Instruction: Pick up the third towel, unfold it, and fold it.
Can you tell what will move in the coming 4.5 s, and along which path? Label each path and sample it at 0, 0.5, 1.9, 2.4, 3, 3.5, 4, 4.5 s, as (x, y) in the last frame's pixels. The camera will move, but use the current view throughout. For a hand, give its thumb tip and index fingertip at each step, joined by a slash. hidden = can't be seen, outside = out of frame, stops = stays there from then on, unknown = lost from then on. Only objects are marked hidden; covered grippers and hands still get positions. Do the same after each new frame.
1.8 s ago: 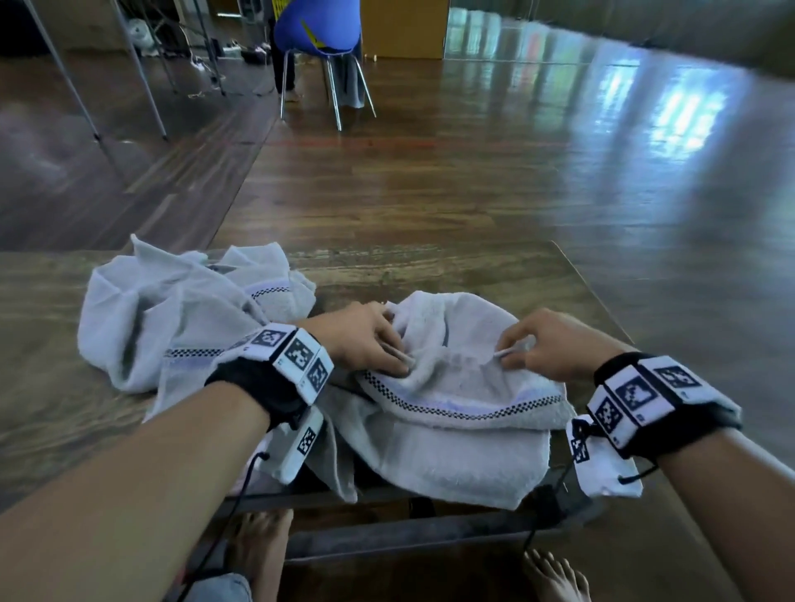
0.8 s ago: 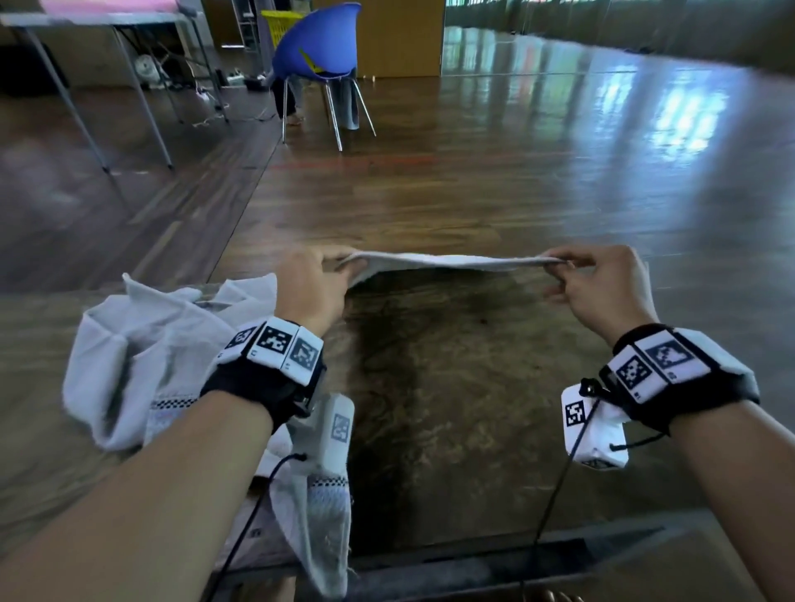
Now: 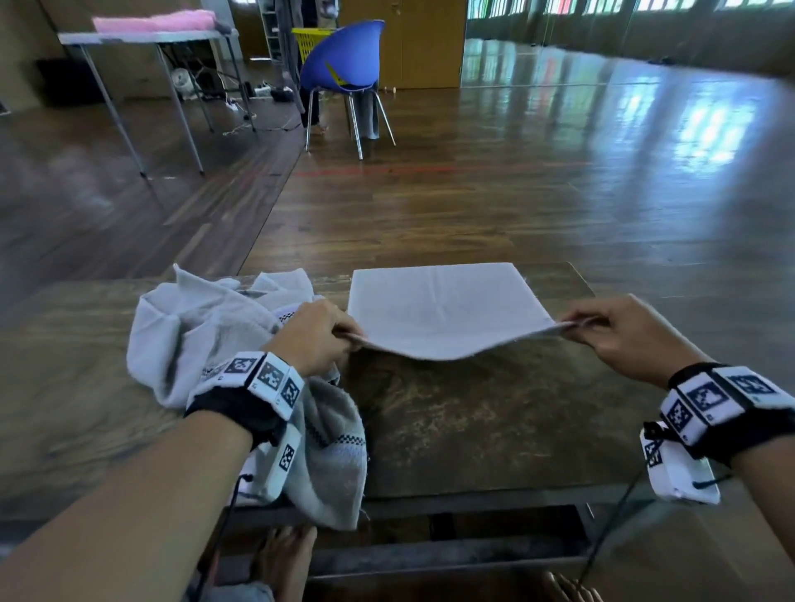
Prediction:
light grey towel with checkered stripe: (445, 310) (474, 378) (468, 417) (475, 416) (468, 384) (471, 382) (477, 371) (484, 310)
left hand: (358, 344)/(368, 343) (372, 386)/(366, 395) (365, 366)/(353, 381) (378, 360)/(358, 358) (381, 326)/(376, 331) (381, 324)/(365, 338) (371, 297)/(367, 286) (370, 210)/(366, 214)
right hand: (565, 334)/(558, 334) (599, 404)/(603, 413) (577, 356)/(597, 378) (558, 368)/(570, 378) (545, 327)/(549, 332) (542, 324)/(546, 334) (584, 304)/(580, 292) (622, 225)/(620, 224)

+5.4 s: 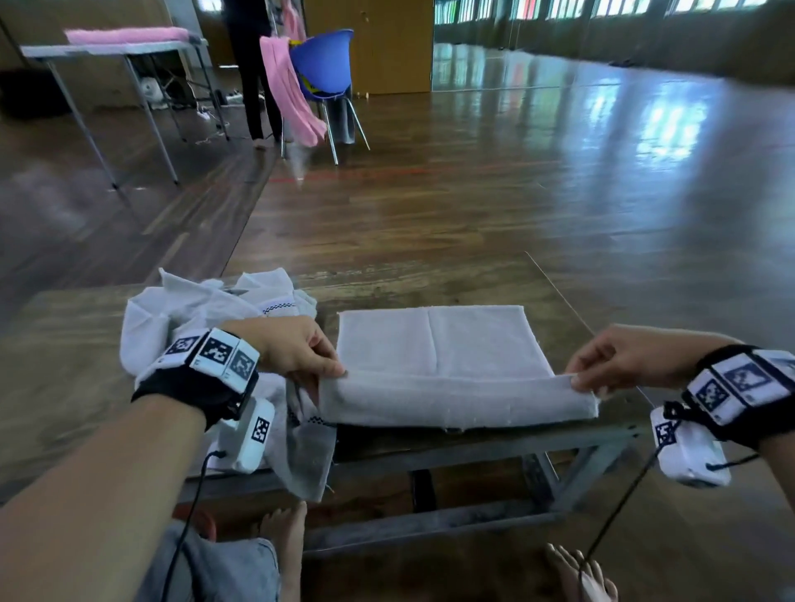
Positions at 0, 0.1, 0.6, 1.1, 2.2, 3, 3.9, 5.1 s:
light grey towel with checkered stripe: (445, 369) (447, 377) (443, 350) (441, 350) (436, 315) (432, 318) (432, 322) (436, 356)
left hand: (346, 376)/(341, 384) (347, 375)/(341, 385) (353, 309)/(350, 316) (351, 317)/(353, 312) (344, 325)/(328, 324) (383, 352)/(383, 346) (368, 362)/(379, 357) (430, 393)/(419, 324)
right hand: (571, 389)/(570, 396) (570, 386)/(571, 395) (523, 302)/(525, 309) (520, 308)/(517, 309) (537, 316)/(547, 332) (486, 353)/(483, 350) (511, 356)/(500, 356) (435, 388)/(433, 324)

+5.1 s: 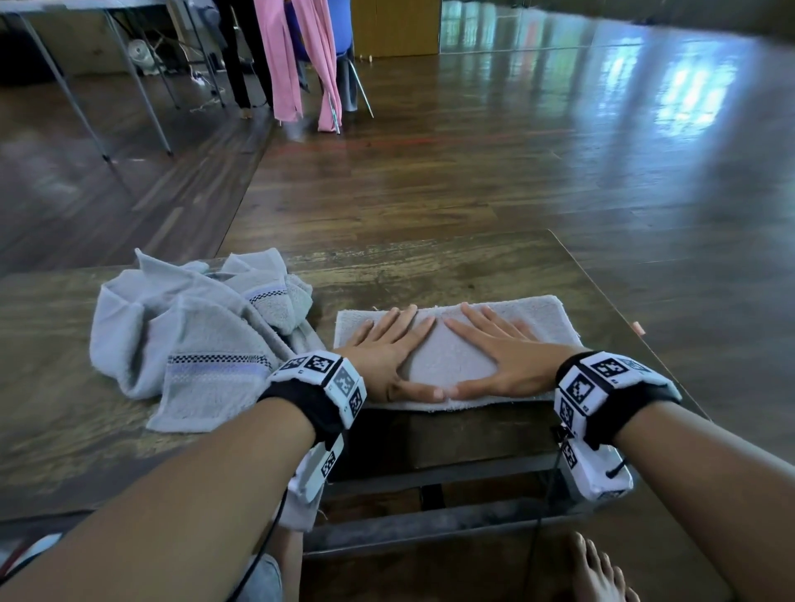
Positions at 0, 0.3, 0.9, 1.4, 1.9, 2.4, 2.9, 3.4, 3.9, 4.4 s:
light grey towel with checkered stripe: (450, 354) (452, 354) (439, 357) (445, 359) (453, 352) (439, 317) (423, 368) (433, 356) (433, 354) (427, 346)
left hand: (443, 398)/(430, 315) (424, 407)/(419, 315) (400, 352)/(374, 313) (382, 370)/(405, 366) (387, 364)/(390, 358) (381, 283)/(367, 305) (384, 316)/(361, 335) (393, 307)/(377, 322) (381, 300)/(372, 324) (380, 303)/(372, 300)
right hand: (449, 392)/(446, 315) (478, 389)/(484, 306) (469, 346)/(466, 313) (476, 355)/(468, 331) (511, 419)/(461, 348) (453, 375)/(461, 357) (452, 340)/(459, 353) (469, 319)/(480, 337) (473, 312)/(490, 315) (467, 306)/(478, 309)

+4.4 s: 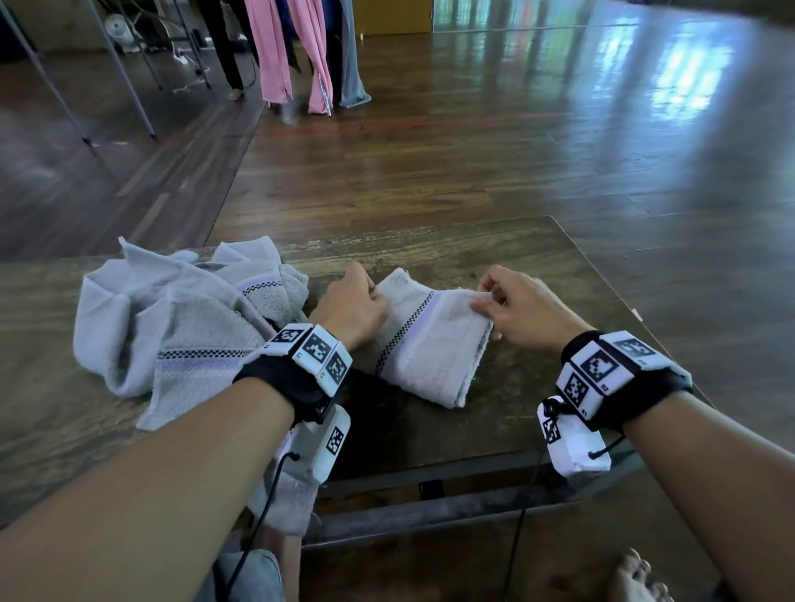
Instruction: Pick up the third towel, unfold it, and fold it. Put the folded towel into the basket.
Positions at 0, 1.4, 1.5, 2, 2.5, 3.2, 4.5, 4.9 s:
light grey towel with checkered stripe: (429, 338) (418, 340) (419, 340) (421, 342) (419, 344) (440, 337) outside outside
left hand: (380, 294)/(371, 290) (417, 341)/(419, 298) (422, 342)/(415, 300) (409, 333)/(400, 295) (387, 327)/(355, 302) (418, 304)/(411, 285) outside outside
right hand: (470, 296)/(482, 299) (417, 340)/(420, 296) (418, 344)/(425, 299) (416, 366)/(445, 298) (422, 369)/(455, 303) (453, 299)/(489, 300) outside outside

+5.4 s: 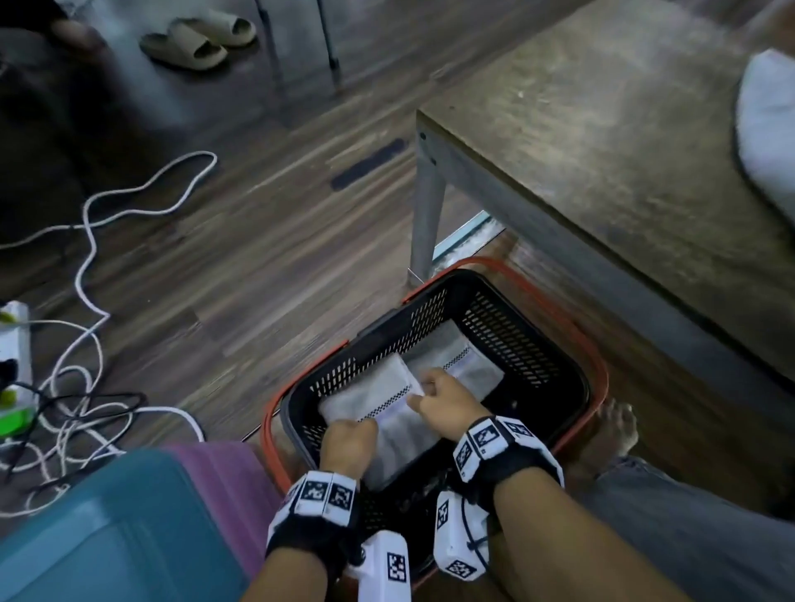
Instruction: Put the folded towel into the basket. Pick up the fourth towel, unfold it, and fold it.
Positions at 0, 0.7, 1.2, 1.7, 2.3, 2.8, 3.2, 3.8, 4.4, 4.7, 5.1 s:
light grey towel with checkered stripe: (383, 416) (408, 427) hidden hidden hidden hidden hidden hidden hidden hidden hidden
light grey towel with checkered stripe: (770, 130) (770, 130) (770, 130) outside outside outside outside outside outside outside outside
left hand: (372, 425)/(367, 439) (406, 325)/(412, 339) outside outside unknown
right hand: (409, 394)/(418, 378) (440, 238)/(442, 254) unknown

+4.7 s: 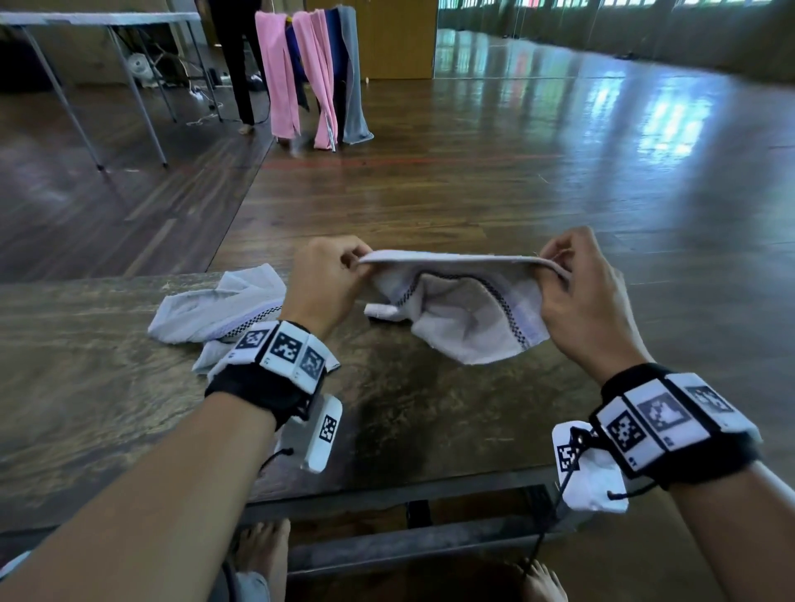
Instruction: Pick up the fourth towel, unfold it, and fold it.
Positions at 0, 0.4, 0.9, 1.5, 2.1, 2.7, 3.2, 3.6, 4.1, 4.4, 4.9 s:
light grey towel with checkered stripe: (462, 304) (441, 310) (410, 378) (399, 191) (389, 232) (402, 295) (417, 365) (416, 359) (436, 386) (436, 390) (442, 385)
left hand: (374, 260)/(376, 268) (390, 264)/(364, 297) (401, 359)/(393, 368) (304, 172)/(300, 177) (308, 226)/(313, 220) (308, 325)/(313, 332) (317, 403)/(308, 414) (341, 376)/(328, 384) (355, 356)/(337, 371) (352, 379)/(334, 385) (358, 336)/(345, 349)
right hand: (545, 265)/(543, 258) (536, 261)/(527, 274) (416, 344)/(425, 356) (477, 162)/(479, 158) (461, 205)/(460, 202) (509, 305)/(500, 300) (519, 388)/(514, 393) (496, 381)/(486, 382) (531, 341)/(534, 361) (525, 386)/(529, 398) (521, 346)/(526, 363)

